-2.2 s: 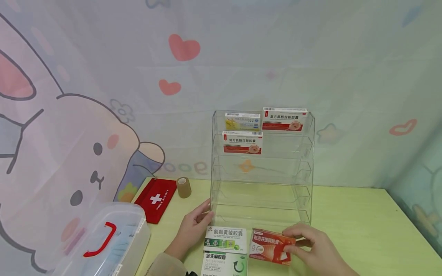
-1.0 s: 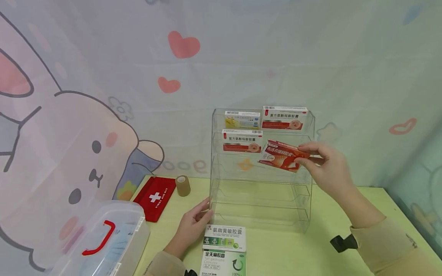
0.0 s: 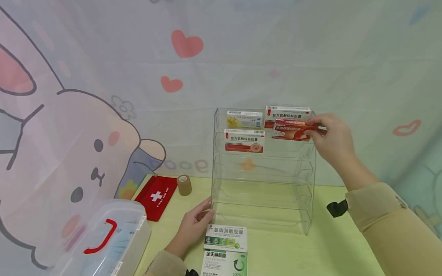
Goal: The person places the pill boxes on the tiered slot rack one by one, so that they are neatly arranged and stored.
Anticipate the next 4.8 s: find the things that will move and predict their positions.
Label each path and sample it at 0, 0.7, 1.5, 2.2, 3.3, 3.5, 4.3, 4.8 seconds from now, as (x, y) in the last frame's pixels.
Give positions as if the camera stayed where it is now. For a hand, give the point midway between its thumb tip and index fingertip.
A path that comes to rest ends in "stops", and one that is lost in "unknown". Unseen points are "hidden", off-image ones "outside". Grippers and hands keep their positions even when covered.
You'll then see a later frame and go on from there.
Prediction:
red-orange pill box: (294, 130) (289, 140) (286, 144) stops
right hand: (299, 129) (293, 136) (291, 141) (291, 141) (255, 193) (247, 206) (236, 225) (237, 229)

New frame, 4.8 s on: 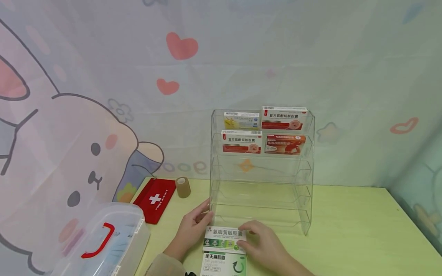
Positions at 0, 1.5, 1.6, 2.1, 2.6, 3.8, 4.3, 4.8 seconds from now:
white pill box with green picture strip: (224, 240) (226, 243) (227, 242) (232, 235) (244, 207) (247, 159) (243, 163) (239, 165)
right hand: (236, 230) (238, 233) (239, 232) (244, 225) (256, 202) (258, 159) (253, 161) (249, 163)

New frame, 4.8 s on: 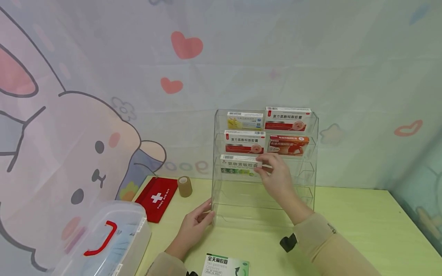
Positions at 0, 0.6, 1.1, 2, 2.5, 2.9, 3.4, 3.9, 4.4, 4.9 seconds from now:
right hand: (252, 163) (251, 164) (250, 165) (248, 197) (243, 217) (241, 227) (240, 241) (237, 257) stops

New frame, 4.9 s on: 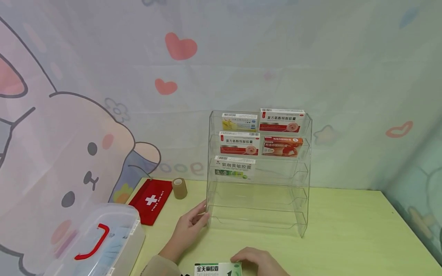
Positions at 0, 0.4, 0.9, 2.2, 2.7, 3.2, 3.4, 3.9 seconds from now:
white pill box with green circular arrow: (218, 271) (220, 269) (235, 242) (285, 161) (282, 168) (278, 172) stops
right hand: (231, 262) (234, 254) (247, 231) (296, 157) (291, 161) (286, 166) stops

